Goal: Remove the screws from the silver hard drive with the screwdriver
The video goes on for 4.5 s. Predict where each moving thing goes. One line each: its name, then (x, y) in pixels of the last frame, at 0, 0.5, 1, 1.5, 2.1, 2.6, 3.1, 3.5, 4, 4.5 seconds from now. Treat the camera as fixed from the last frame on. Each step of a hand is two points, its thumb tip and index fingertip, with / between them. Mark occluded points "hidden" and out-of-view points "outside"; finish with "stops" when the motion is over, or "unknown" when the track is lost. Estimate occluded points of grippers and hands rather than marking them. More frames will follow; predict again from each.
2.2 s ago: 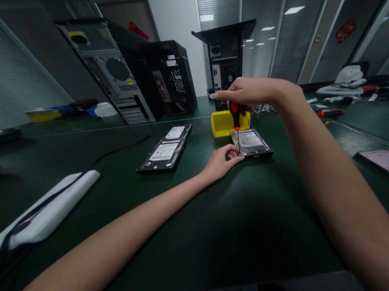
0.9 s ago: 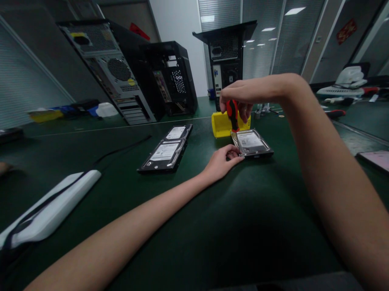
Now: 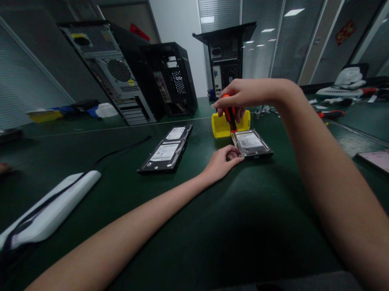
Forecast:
right hand: (214, 108)/(219, 116) (220, 107)/(220, 110) (220, 101)/(223, 115) (219, 105)/(223, 115) (219, 107)/(223, 116) (218, 108)/(222, 114) stops

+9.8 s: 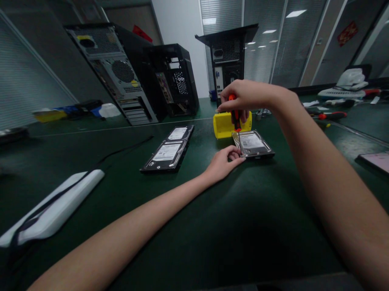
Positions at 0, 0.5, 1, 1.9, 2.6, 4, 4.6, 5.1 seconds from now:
right hand: (217, 114)/(227, 114) (225, 103)/(224, 114) (223, 106)/(225, 116) (216, 111)/(225, 117) (222, 109)/(225, 116) (221, 110)/(225, 115) (219, 108)/(232, 117) (221, 105)/(222, 117)

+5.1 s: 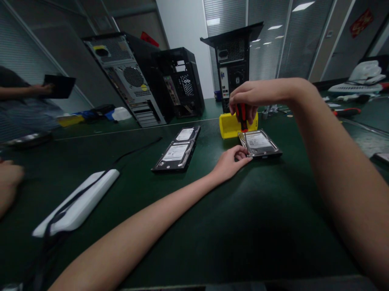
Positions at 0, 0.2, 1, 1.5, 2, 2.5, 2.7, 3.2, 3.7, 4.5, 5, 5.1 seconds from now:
right hand: (229, 104)/(230, 116) (227, 104)/(230, 115) (229, 104)/(230, 116) (224, 106)/(235, 116) (230, 100)/(234, 114) (229, 102)/(233, 118) (228, 101)/(231, 117) (222, 103)/(233, 117) stops

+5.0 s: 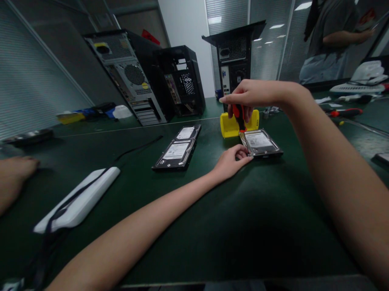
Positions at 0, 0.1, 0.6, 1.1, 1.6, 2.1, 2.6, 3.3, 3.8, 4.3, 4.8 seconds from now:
right hand: (219, 101)/(231, 117) (220, 102)/(230, 117) (223, 104)/(228, 117) (226, 104)/(228, 117) (225, 103)/(226, 114) (230, 100)/(229, 112) (227, 100)/(228, 111) (230, 107)/(231, 114) (223, 108)/(231, 117) (222, 113)/(227, 116) (223, 102)/(226, 117)

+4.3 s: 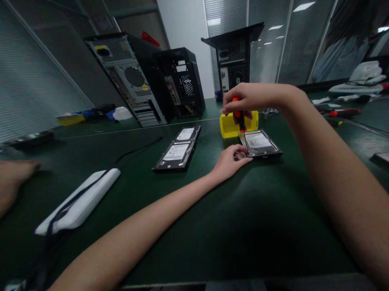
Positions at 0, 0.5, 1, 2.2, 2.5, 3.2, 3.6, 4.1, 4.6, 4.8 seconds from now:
right hand: (222, 114)/(227, 117) (222, 103)/(226, 118) (222, 107)/(225, 119) (226, 106)/(233, 116) (232, 102)/(232, 114) (234, 107)/(235, 114) (235, 108)/(239, 114) (234, 109)/(243, 112) (233, 108)/(241, 113) (232, 108)/(239, 112)

